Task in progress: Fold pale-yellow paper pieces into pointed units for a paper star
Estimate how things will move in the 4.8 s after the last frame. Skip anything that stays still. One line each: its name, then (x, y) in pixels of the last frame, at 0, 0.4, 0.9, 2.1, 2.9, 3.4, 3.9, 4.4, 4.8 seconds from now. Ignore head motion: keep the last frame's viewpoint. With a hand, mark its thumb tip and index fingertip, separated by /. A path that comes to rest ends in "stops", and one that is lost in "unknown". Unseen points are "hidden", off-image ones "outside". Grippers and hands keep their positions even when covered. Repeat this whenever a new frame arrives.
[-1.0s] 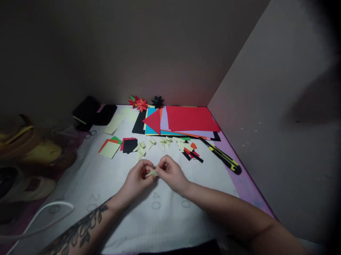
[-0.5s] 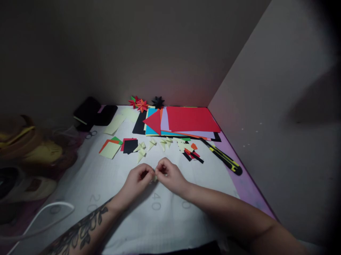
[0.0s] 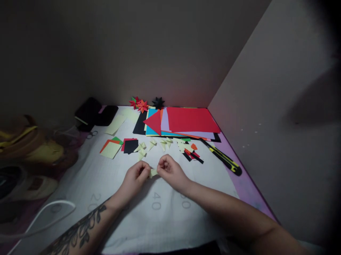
pale-yellow folded pointed unit: (154, 173) (154, 173) (156, 173) (145, 154) (147, 152) stops
left hand: (150, 167)/(149, 173) (150, 167)/(149, 174) (148, 166)/(149, 167) (148, 176)/(152, 176) (149, 178)/(155, 171) (118, 152)/(114, 156) (117, 153)/(111, 159) (114, 154)/(109, 149) (115, 153)/(107, 145)
right hand: (158, 169)/(160, 166) (160, 166)/(162, 164) (158, 169)/(161, 166) (157, 154)/(158, 159) (157, 171)/(151, 161) stops

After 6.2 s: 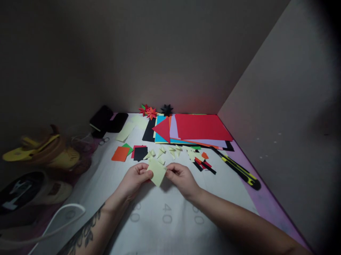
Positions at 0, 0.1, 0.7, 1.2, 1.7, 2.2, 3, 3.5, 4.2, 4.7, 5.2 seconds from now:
pale-yellow paper piece: (157, 172) (159, 172) (161, 168) (161, 178) (168, 174) (170, 172) (172, 175) (174, 177) (175, 179) (174, 178) (174, 173)
pale-yellow flat paper square: hidden hidden (151, 174) (115, 145) stops
left hand: (155, 172)/(151, 171) (156, 172)/(151, 172) (149, 169)/(146, 168) (145, 164)/(142, 154) (166, 170)/(165, 167) (170, 178)/(172, 177) (168, 182)/(165, 188) (168, 183)/(165, 190) (168, 184)/(164, 191) (167, 183)/(163, 190) (166, 179)/(165, 184)
right hand: (164, 172)/(166, 173) (165, 170)/(169, 169) (168, 165)/(171, 171) (167, 172)/(168, 167) (179, 177)/(173, 175) (175, 174)/(178, 175) (174, 178)/(178, 179) (174, 178)/(179, 180) (174, 178)/(179, 180) (174, 179)/(179, 179) (181, 172)/(188, 173)

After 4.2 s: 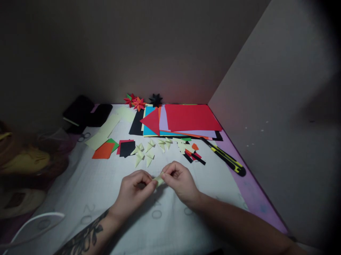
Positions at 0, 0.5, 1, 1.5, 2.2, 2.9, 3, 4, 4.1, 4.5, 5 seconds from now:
pale-yellow paper piece: (159, 181) (159, 180) (160, 172) (159, 174) (160, 175) (160, 170) (160, 169) (160, 174) (159, 177) (156, 186) (150, 174)
left hand: (155, 181)/(151, 189) (155, 180)/(151, 188) (154, 177)/(152, 181) (153, 176)/(148, 184) (155, 178)/(149, 171) (155, 176)/(150, 171) (155, 176)/(150, 171) (163, 187)/(159, 171) (164, 188)/(160, 172) (154, 175)/(153, 180) (143, 164)/(142, 169)
right hand: (162, 175)/(168, 176) (162, 175)/(167, 174) (169, 168)/(177, 168) (168, 170)/(177, 171) (169, 170)/(176, 169) (154, 176)/(154, 173) (155, 175)/(155, 171) (162, 169)/(167, 173) (162, 173)/(165, 176) (160, 182)/(161, 188) (161, 177)/(161, 170)

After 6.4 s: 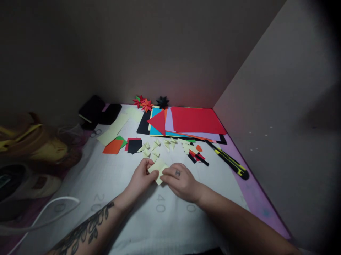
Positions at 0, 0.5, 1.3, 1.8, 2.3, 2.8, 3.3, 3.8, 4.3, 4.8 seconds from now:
pale-yellow paper piece: (158, 169) (168, 166) stops
left hand: (160, 171)/(154, 165) (160, 179)/(168, 175) (159, 182)/(168, 179) (160, 184)/(169, 174) (161, 184)/(169, 175) (160, 184)/(169, 174) (160, 184)/(169, 174) (157, 179)/(165, 173) (160, 172)/(162, 174) (164, 169)/(163, 172)
right hand: (168, 180)/(158, 180) (176, 169)/(169, 171) (171, 165)/(171, 169) (171, 166)/(170, 168) (170, 165)/(170, 168) (170, 165)/(170, 168) (170, 167)/(170, 164) (176, 174)/(166, 173) (177, 179)/(166, 176) (178, 179)/(166, 179)

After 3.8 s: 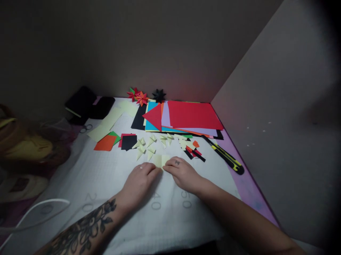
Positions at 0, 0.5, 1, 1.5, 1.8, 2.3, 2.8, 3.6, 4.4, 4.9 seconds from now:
pale-yellow paper piece: (161, 161) (162, 163) (161, 163) (162, 162) (162, 162) (162, 162) (161, 162) (162, 162) (159, 164) (168, 173)
left hand: (153, 177)/(161, 170) (155, 170)/(157, 171) (159, 166)/(158, 169) (159, 164)/(156, 168) (158, 163)/(156, 168) (155, 164)/(156, 164) (156, 164)/(155, 166) (155, 164)/(155, 165) (151, 163)/(153, 162) (160, 168)/(160, 165)
right hand: (172, 170)/(162, 170) (173, 175)/(162, 174) (173, 176)/(161, 176) (173, 176)/(160, 175) (173, 176)/(160, 175) (172, 175)/(160, 175) (172, 176)/(160, 174) (171, 178)/(157, 172) (173, 172)/(162, 174) (170, 168)/(170, 163)

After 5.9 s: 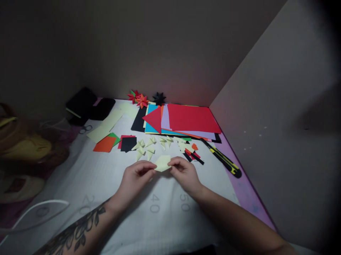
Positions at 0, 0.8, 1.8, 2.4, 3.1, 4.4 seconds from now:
pale-yellow paper piece: (163, 164) (164, 166) (163, 171) (167, 170) (161, 167) (159, 165)
left hand: (155, 170)/(156, 169) (159, 171)/(154, 175) (155, 172)/(154, 171) (158, 171)/(157, 177) (154, 168)/(156, 168) (154, 166)/(156, 165)
right hand: (170, 167)/(168, 166) (166, 168)/(173, 170) (168, 167)/(168, 171) (164, 173)/(165, 166) (173, 165)/(166, 170) (165, 174)/(157, 171)

